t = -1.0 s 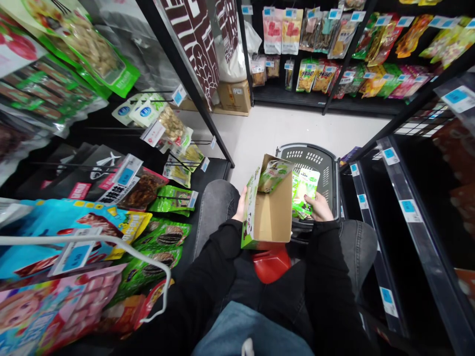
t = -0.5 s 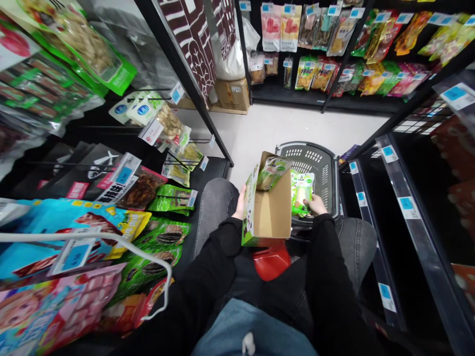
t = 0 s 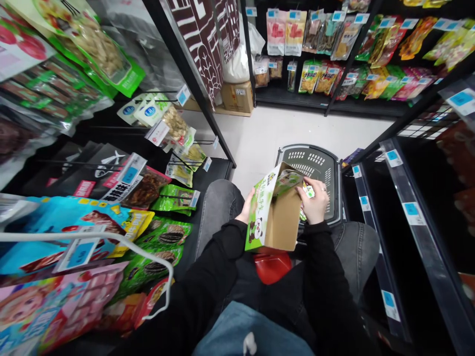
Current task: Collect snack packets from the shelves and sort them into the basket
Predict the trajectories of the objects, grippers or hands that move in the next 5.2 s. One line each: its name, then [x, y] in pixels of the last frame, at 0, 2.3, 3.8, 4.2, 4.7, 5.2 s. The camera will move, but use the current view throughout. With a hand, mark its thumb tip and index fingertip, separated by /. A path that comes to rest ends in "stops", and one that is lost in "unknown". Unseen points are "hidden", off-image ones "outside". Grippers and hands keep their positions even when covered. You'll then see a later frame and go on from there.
green and white snack packet: hidden hidden [318, 180] [306, 191] hidden hidden
green and white snack packet: hidden hidden hidden [282, 177] [297, 187] [293, 192]

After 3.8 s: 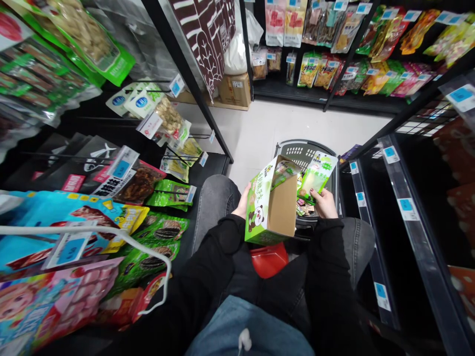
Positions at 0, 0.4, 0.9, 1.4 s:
green and white snack packet: [316, 176] [304, 187] hidden hidden
green and white snack packet: hidden [280, 172] [295, 183] [291, 187]
left hand: [251, 183]/[265, 184] [249, 183]/[262, 180] [259, 187]/[272, 191] [255, 185]/[270, 188]

